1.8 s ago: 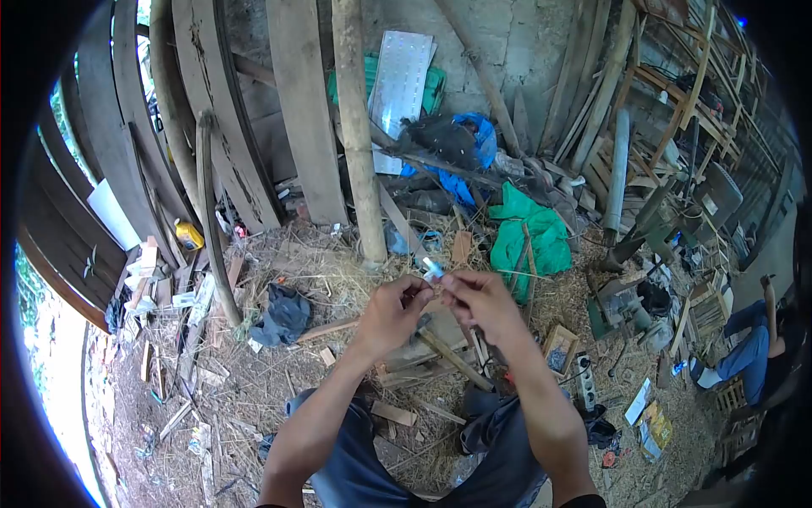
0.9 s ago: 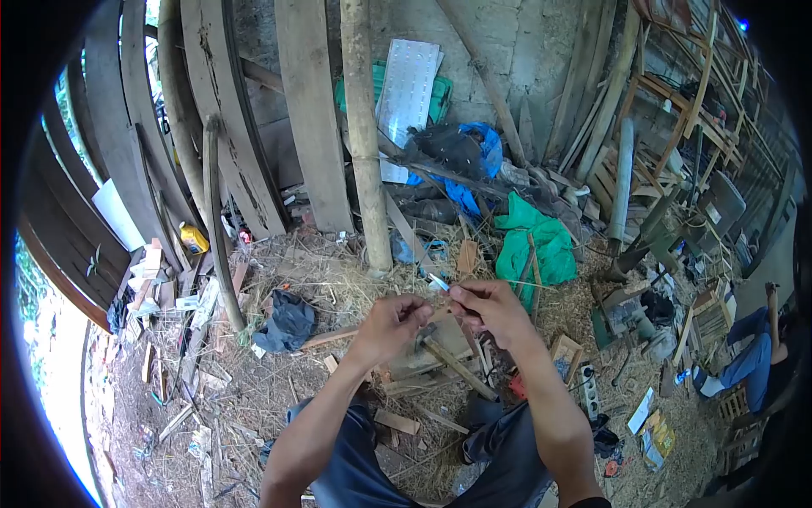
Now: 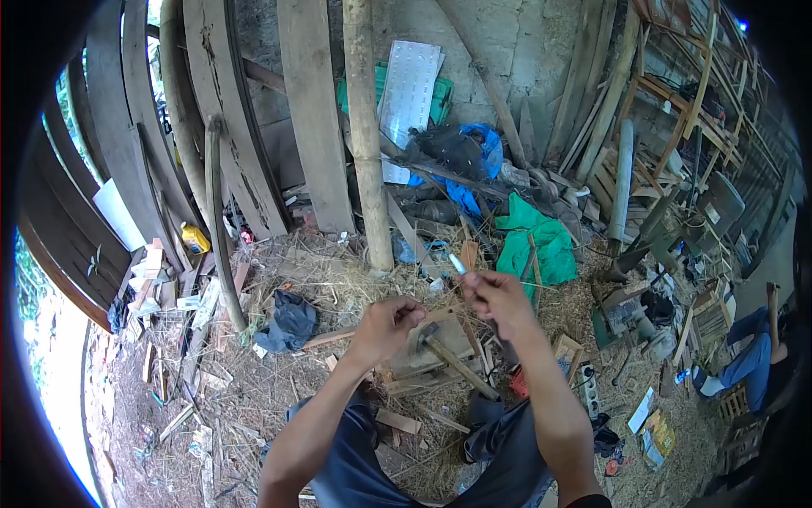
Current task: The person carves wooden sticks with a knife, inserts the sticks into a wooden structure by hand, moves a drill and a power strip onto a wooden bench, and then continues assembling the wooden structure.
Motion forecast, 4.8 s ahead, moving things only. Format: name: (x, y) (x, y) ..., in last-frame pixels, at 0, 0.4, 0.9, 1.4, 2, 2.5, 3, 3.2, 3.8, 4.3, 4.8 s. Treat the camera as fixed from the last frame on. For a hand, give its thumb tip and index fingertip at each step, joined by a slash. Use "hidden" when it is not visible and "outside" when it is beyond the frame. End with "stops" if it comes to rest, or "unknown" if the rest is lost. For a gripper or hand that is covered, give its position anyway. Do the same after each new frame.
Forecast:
carving knife: (462, 269) (486, 258) (467, 270) (496, 254) (473, 259) (478, 266) (452, 275) (514, 248) (438, 281) (508, 283) (565, 335)
thin bamboo stick: (444, 309) (447, 306) (448, 309) (437, 312) (453, 308) (438, 288) (452, 309) (438, 312) (440, 317) (483, 307) hidden
left hand: (420, 312)/(418, 310) (424, 313)/(420, 309) (422, 315)/(419, 314) (413, 313)/(414, 315) (428, 319)/(427, 315) (415, 299)/(413, 294) (430, 312)/(425, 308) (413, 313)/(410, 309) (426, 311)/(433, 317) (471, 314)/(470, 317) (516, 351)/(517, 350)
right hand: (469, 277)/(461, 283) (486, 264)/(478, 271) (475, 277)/(466, 277) (505, 262)/(494, 260) (480, 263)/(471, 272) (486, 273)/(478, 275) (463, 281)/(454, 287) (512, 259)/(503, 262) (449, 287)/(443, 291) (493, 288)/(490, 296) (553, 333)/(553, 335)

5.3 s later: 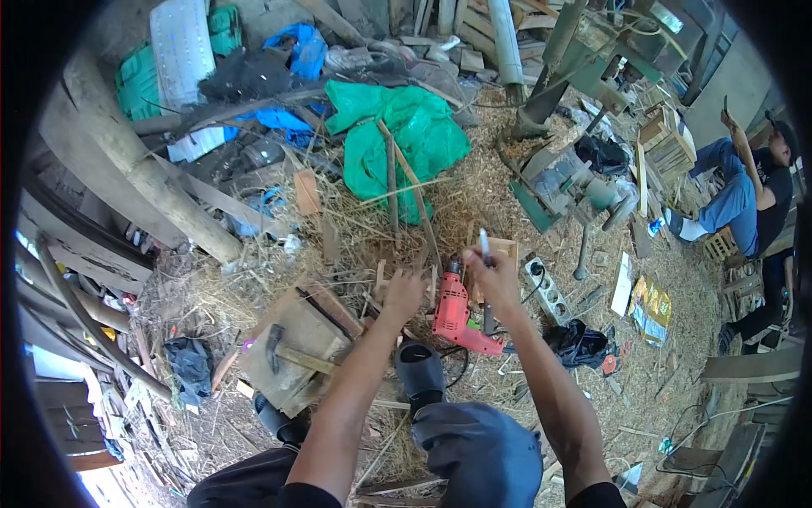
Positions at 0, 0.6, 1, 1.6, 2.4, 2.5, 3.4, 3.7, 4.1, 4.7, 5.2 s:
carving knife: (486, 253) hidden hidden (97, 441) hidden hidden hidden hidden (116, 478) (111, 414) (120, 398)
thin bamboo stick: hidden hidden (74, 431) (73, 424) hidden hidden hidden hidden hidden hidden (45, 298)
H-shaped wooden frame piece: (405, 284) (113, 388) (120, 429) (122, 408) (110, 461) (107, 469) (112, 463) (109, 459) (127, 434) (128, 427) (128, 436)
left hand: (422, 289)/(424, 287) (109, 419)/(110, 385) (136, 459)/(134, 431) (144, 435)/(136, 411) (120, 492)/(96, 437) (122, 500)/(93, 452) (129, 495)/(104, 448) (123, 484)/(105, 454) (139, 454)/(129, 425) (91, 411)/(119, 404) (81, 412)/(118, 416)

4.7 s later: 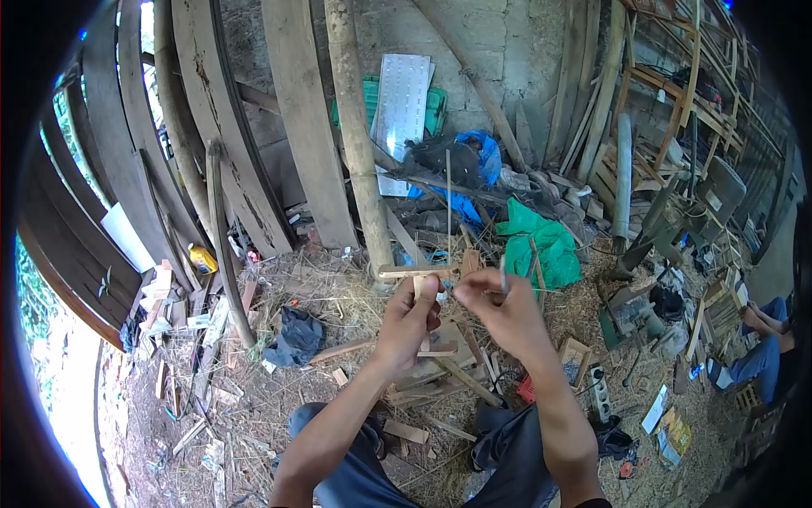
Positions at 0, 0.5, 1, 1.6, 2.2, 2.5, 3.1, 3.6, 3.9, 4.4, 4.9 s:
carving knife: (504, 278) (492, 279) (440, 312) (484, 291) (504, 288) (501, 289) hidden hidden hidden hidden hidden
thin bamboo stick: (449, 216) (454, 217) (430, 258) (496, 225) (505, 228) (504, 236) (502, 239) (501, 238) stops
H-shaped wooden frame piece: (420, 305) (417, 309) (399, 296) (453, 240) stops
left hand: (430, 278)/(442, 289) (415, 274)/(438, 293) (387, 254)/(412, 258) (427, 294)/(431, 279) (423, 286)/(431, 274) (420, 286)/(425, 270) stops
right hand: (460, 293)/(466, 290) (451, 290)/(455, 290) (421, 324)/(424, 315) (458, 279)/(461, 277) (460, 284)/(460, 278) (458, 284)/(458, 279) (454, 285)/(455, 279) (455, 285)/(455, 281) (454, 284)/(455, 281) stops

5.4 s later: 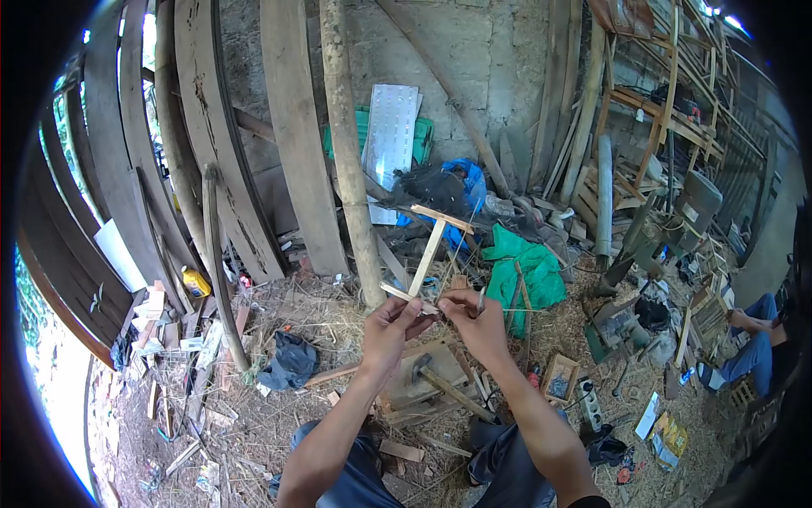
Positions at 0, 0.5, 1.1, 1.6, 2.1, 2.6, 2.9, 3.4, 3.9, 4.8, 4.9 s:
carving knife: (481, 302) (469, 304) (468, 313) (469, 311) (470, 310) (469, 300) (472, 303) (501, 327) (508, 349) (541, 361) (543, 361)
thin bamboo stick: (458, 254) (463, 258) (472, 283) (473, 295) (475, 308) (481, 309) (487, 312) (500, 324) (518, 335) (508, 332) (528, 339)
H-shaped wooden frame piece: (428, 258) (430, 266) (439, 277) (426, 291) (436, 341) (445, 346) (454, 348) (419, 327) (434, 316) (440, 308) (455, 310)
left hand: (417, 304)/(423, 303) (409, 306)/(414, 303) (412, 311)/(413, 307) (411, 304)/(422, 301) (424, 307)/(417, 289) (431, 313)/(430, 297) (434, 317)/(433, 304) (387, 290)/(381, 286) (406, 286)/(404, 277) (451, 341)/(459, 339) (461, 339)/(469, 338)
right hand: (445, 303)/(444, 300) (435, 305)/(438, 303) (434, 315)/(436, 317) (437, 317)/(439, 307) (440, 313)/(440, 311) (444, 311)/(443, 311) (443, 311)/(445, 312) (467, 336)/(460, 338) (477, 355)/(464, 367) (471, 366)/(472, 357) (480, 363)/(482, 354)

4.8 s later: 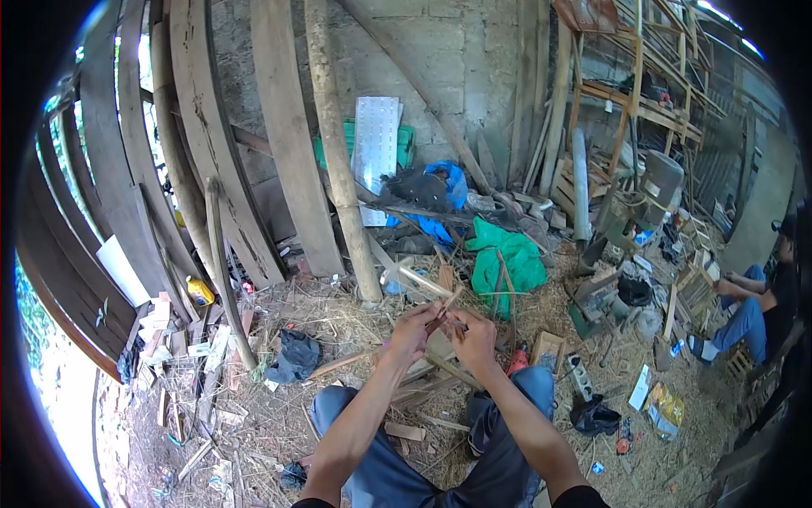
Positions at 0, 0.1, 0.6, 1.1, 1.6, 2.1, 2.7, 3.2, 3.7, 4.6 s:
carving knife: (518, 325) (521, 327) (534, 333) (512, 347) (501, 342) (504, 350) (504, 350) (504, 350) hidden hidden
thin bamboo stick: (480, 291) (496, 296) (519, 288) hidden hidden hidden hidden hidden hidden hidden
H-shaped wooden frame piece: (425, 282) (437, 282) (494, 301) (500, 358) (493, 351) stops
white power strip: (580, 377) (580, 377) (580, 377) (580, 377) (580, 377) (581, 383) (567, 372) (588, 373) (647, 368) hidden
left hand: (434, 303)/(442, 304) (442, 301)/(449, 302) (505, 315)/(503, 317) (497, 352)/(495, 352) (508, 347)/(510, 344) (569, 359)/(581, 351) (569, 358)/(577, 347) (528, 376)/(508, 368) (541, 362)/(527, 355) unknown
right hand: (452, 322)/(452, 314) (459, 319)/(460, 311) (533, 316)/(530, 308) (508, 347)/(511, 345) (543, 351)/(544, 351) (574, 358)/(579, 360) (569, 372)/(581, 358) (588, 371)/(600, 360) (643, 359)/(661, 349) unknown

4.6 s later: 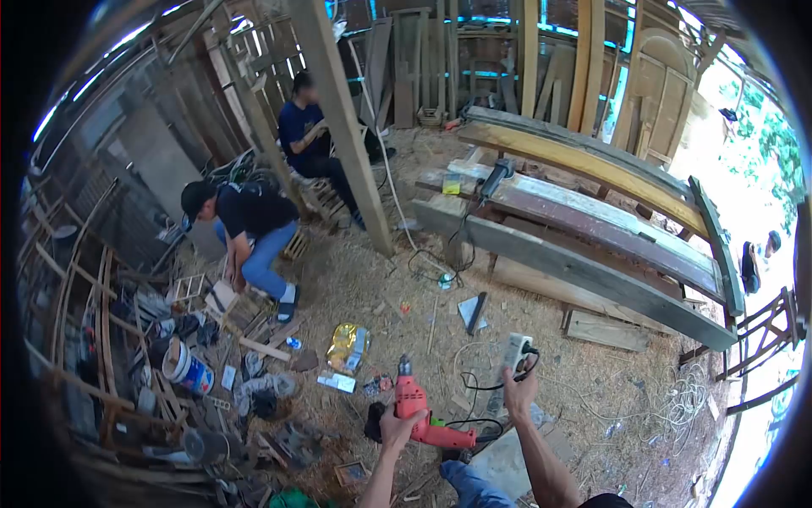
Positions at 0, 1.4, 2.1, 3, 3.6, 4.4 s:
red electric drill: (412, 404) (524, 184) (524, 193) (523, 195) (523, 195) hidden
white power strip: (511, 371) (561, 186) (545, 189) (546, 193) (546, 193) hidden
left hand: (423, 412)/(410, 404) (530, 179)/(520, 175) (530, 187)/(518, 180) (503, 256)/(500, 259) (508, 310)/(504, 311) outside
right hand: (504, 371)/(523, 362) (563, 170)/(571, 176) (541, 177)/(553, 179) (585, 281)/(599, 287) (408, 455)/(407, 476) (341, 484)/(343, 480)

